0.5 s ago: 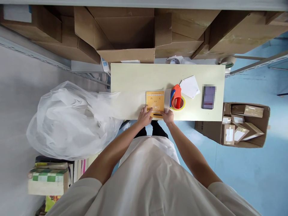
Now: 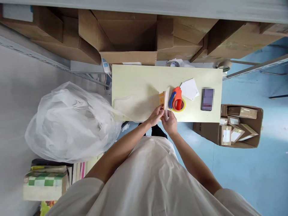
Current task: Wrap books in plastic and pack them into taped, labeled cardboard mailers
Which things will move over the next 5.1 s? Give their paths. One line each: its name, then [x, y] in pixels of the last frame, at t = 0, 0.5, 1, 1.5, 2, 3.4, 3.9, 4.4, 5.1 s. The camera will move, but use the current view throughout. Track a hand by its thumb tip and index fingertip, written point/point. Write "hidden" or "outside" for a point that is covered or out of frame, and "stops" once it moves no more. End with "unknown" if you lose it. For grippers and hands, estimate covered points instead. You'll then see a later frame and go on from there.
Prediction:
thin orange book: [163, 101] [149, 105] [153, 105] [165, 102] [154, 98] [135, 99] [123, 84] [117, 76] [117, 81]
translucent white plastic wrapping sheet: [142, 108] [143, 106] [143, 107] [153, 102] [153, 99] [137, 100] [125, 85] [119, 77] [117, 81]
right hand: [163, 117]/[164, 113] [148, 118]/[148, 112] [160, 115]/[163, 109] [163, 115]/[163, 112] [146, 110]/[150, 105] [145, 111]/[149, 105] [137, 99]/[138, 94] [132, 92]/[133, 87] [148, 123]/[147, 120]

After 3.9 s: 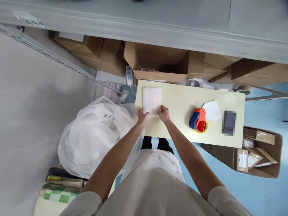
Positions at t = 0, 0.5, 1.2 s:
thin orange book: [152, 101] [148, 94] [149, 99]
translucent white plastic wrapping sheet: [152, 101] [148, 94] [148, 100]
right hand: [159, 114]/[159, 109] [155, 108]/[156, 102] [171, 142]/[169, 138]

